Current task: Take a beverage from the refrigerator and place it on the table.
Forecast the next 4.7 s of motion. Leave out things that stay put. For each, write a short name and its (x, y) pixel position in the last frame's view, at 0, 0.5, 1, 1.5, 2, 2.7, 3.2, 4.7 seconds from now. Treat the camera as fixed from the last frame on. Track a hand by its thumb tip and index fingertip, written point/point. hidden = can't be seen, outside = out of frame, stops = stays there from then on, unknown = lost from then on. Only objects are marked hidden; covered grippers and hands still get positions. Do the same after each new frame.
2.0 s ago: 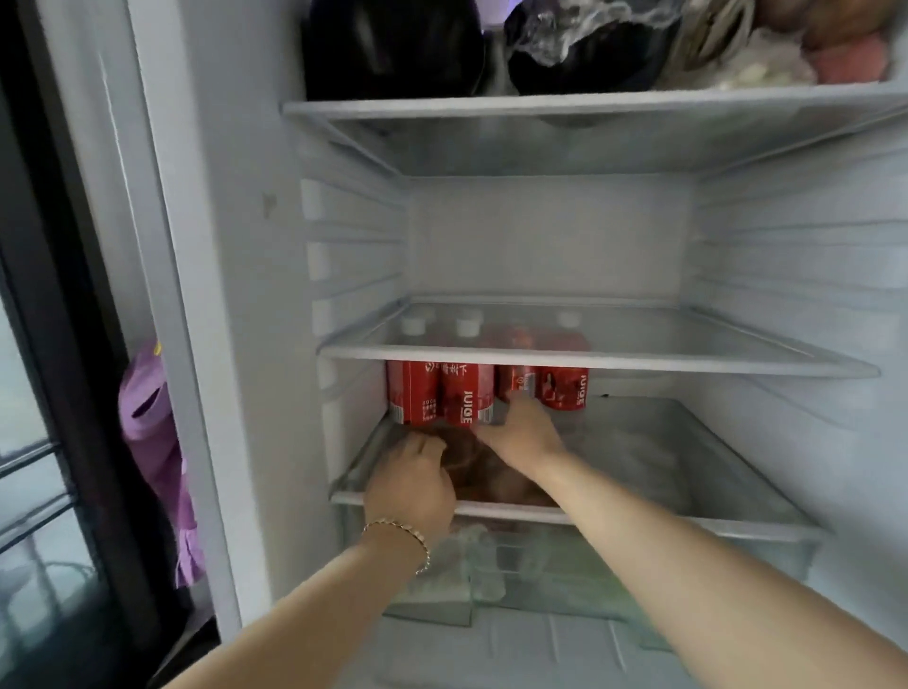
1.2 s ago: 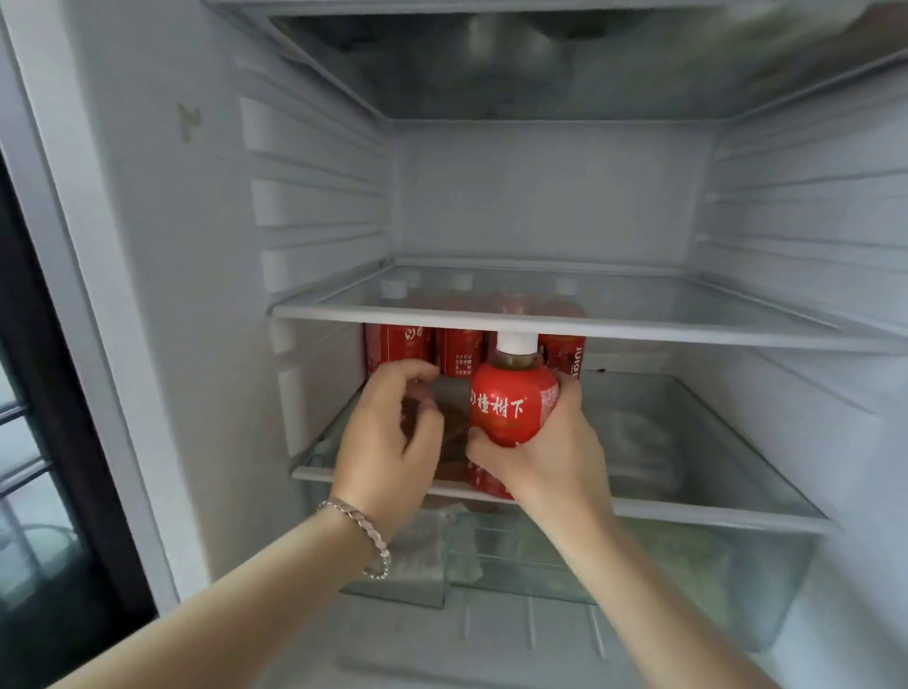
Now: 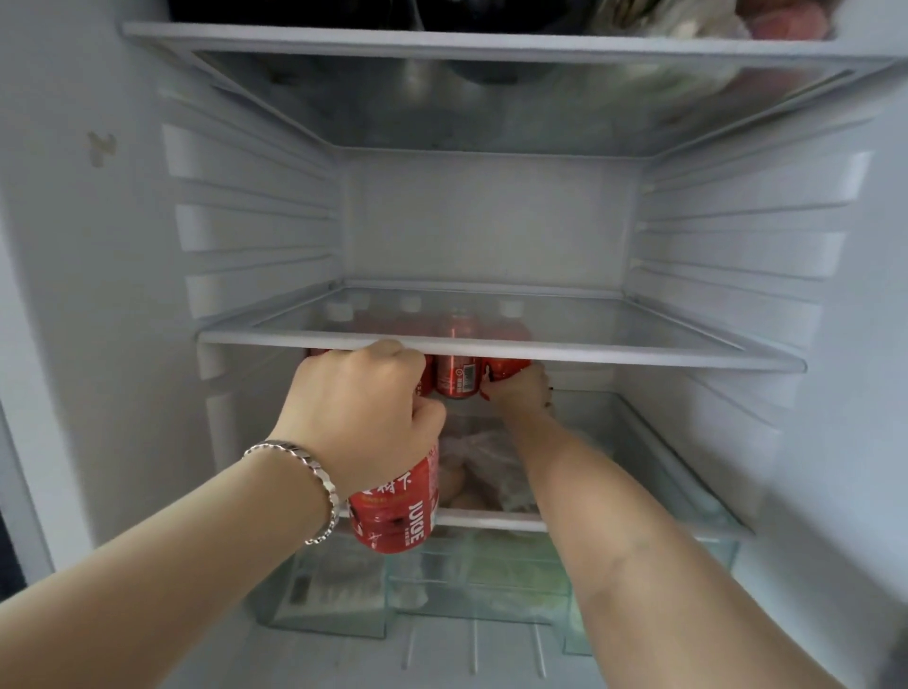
red juice bottle with white cap: (394, 476) (392, 487) (390, 479) (352, 584) (189, 638) (185, 581) (203, 597) hidden
red juice bottle with white cap: (508, 355) (505, 367) (539, 452) (495, 491) (362, 554) (346, 535) (361, 548) hidden
red soda can: (457, 361) (457, 361) (457, 361) (457, 361) (457, 361) (455, 359) (476, 437) hidden
left hand: (414, 395)/(388, 406) (414, 415)/(388, 415) (479, 391)/(405, 401) (465, 557)/(409, 436) (385, 472)/(306, 481) (375, 444)/(295, 449) (394, 464)/(305, 463) unknown
right hand: (476, 380)/(522, 371) (466, 383)/(503, 368) (472, 478)/(526, 429) (456, 563)/(479, 467) (369, 468)/(368, 462) (423, 393)/(464, 367) (425, 433)/(486, 374) unknown

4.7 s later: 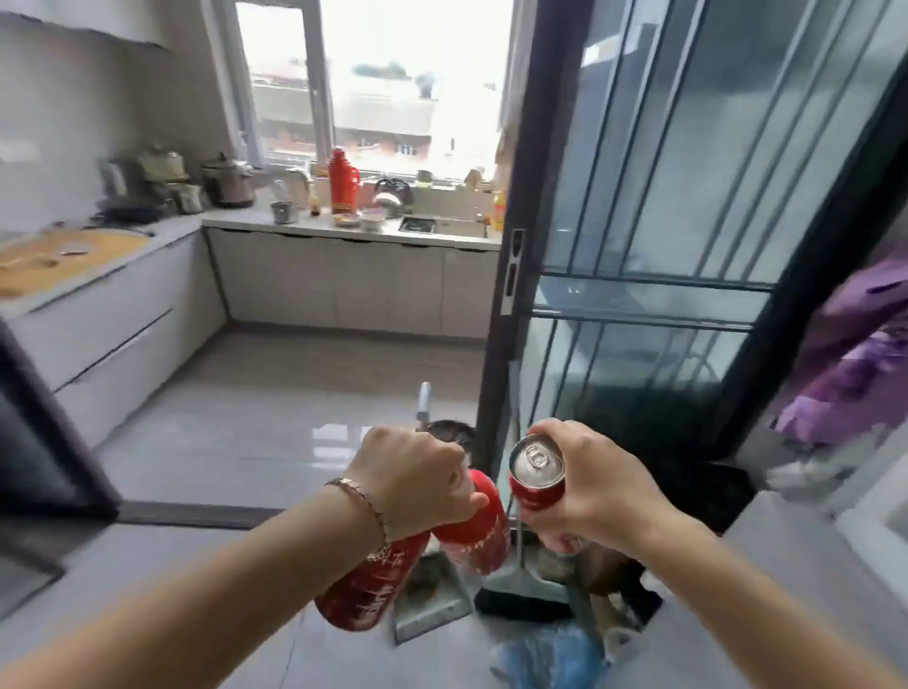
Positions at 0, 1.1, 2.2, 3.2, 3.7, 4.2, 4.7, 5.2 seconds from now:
red soda can: (543, 486) outside outside outside outside outside outside outside

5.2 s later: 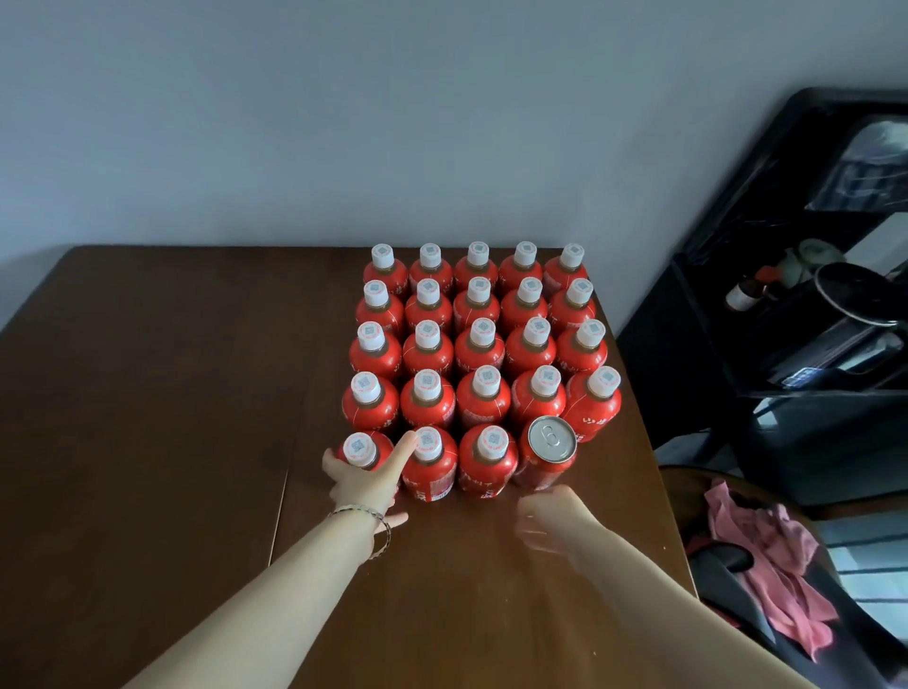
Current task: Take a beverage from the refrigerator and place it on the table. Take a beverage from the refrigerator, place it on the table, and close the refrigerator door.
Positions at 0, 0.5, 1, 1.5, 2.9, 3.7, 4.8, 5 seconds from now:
left hand: (415, 434)/(336, 440) (464, 598)/(459, 605) unknown
right hand: (519, 517)/(521, 506) (575, 653)/(556, 621) unknown

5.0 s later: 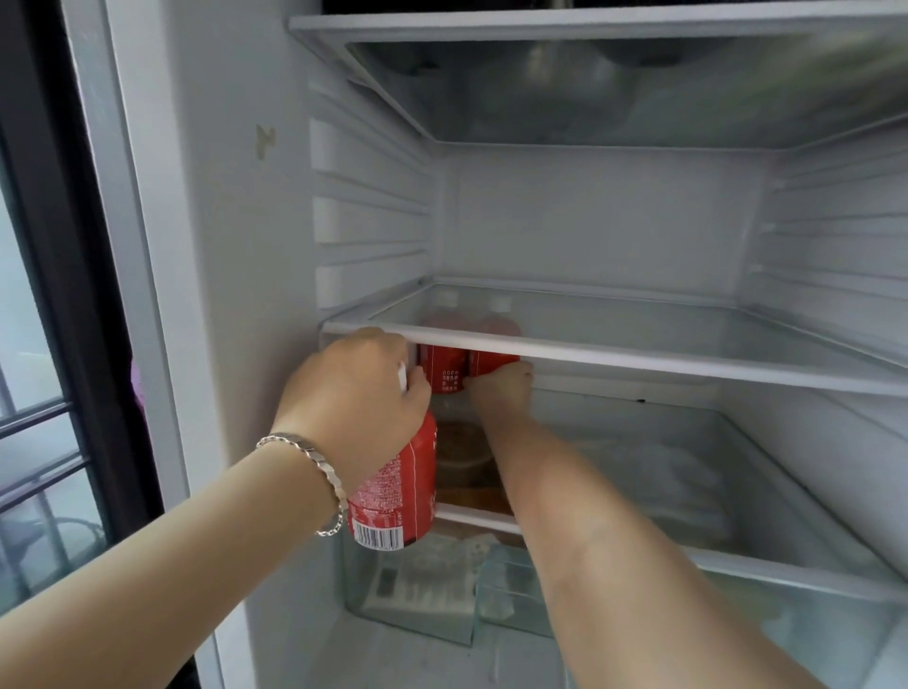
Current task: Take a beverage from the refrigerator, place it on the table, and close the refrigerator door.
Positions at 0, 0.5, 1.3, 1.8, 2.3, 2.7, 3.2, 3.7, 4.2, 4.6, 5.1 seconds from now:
red juice bottle with white cap: (394, 472) (389, 472) (350, 584) (285, 623) (263, 589) (271, 595) (263, 609) outside hidden hidden hidden
red juice bottle with white cap: (494, 348) (479, 407) (479, 469) (435, 534) (409, 527) (409, 533) (404, 545) outside hidden hidden hidden
red juice bottle with white cap: (443, 351) (443, 351) (443, 351) (443, 351) (444, 349) (492, 419) (538, 468) outside hidden hidden hidden
left hand: (421, 351)/(400, 375) (431, 347)/(401, 375) (504, 503)/(463, 404) (465, 436)/(409, 461) (453, 441)/(378, 452) (458, 446)/(392, 457) (458, 464)/(397, 467) (516, 608)/(402, 584) unknown
right hand: (471, 378)/(513, 365) (430, 399)/(493, 351) (447, 543)/(449, 378) (441, 421)/(430, 405) (418, 378)/(458, 362) (444, 474)/(495, 415) (493, 436)/(534, 407) outside/(631, 577) unknown

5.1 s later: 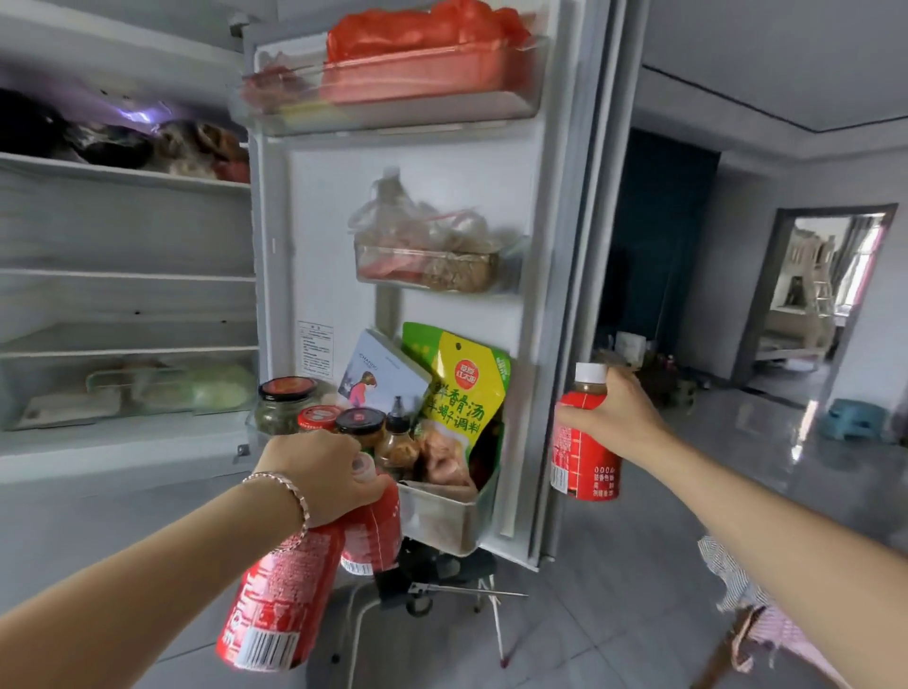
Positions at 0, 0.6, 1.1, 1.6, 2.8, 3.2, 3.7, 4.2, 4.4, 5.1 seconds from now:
red juice bottle with white cap: (282, 585) outside outside hidden outside outside hidden hidden hidden hidden
red juice bottle with white cap: (369, 519) (302, 590) outside outside outside outside hidden hidden hidden hidden
red juice bottle with white cap: (586, 438) (596, 480) outside outside outside outside outside hidden hidden hidden
grey refrigerator door: (426, 284) (460, 306) (114, 348) outside outside outside hidden hidden hidden hidden
left hand: (397, 468)/(346, 478) (329, 515)/(262, 545) outside outside outside outside unknown
right hand: (549, 415)/(573, 397) (526, 468)/(538, 429) outside/(81, 561) outside outside outside unknown

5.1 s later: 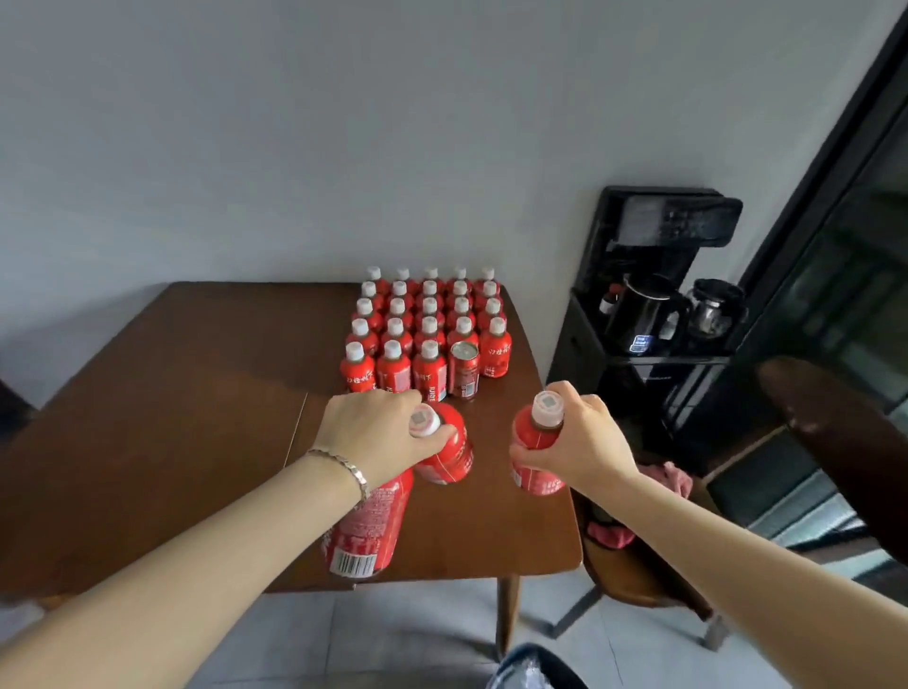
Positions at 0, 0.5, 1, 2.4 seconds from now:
red juice bottle with white cap: (369, 517) (350, 383) (372, 373) (351, 398)
red juice bottle with white cap: (443, 443) (406, 357) (420, 356) (390, 398)
red juice bottle with white cap: (541, 445) (504, 375) (494, 368) (482, 355)
left hand: (461, 420)/(425, 409) (413, 349)/(388, 357) (425, 355)/(406, 359) (369, 392)/(346, 382)
right hand: (506, 449)/(535, 397) (488, 356)/(520, 353) (485, 348)/(505, 351) (366, 404)/(405, 387)

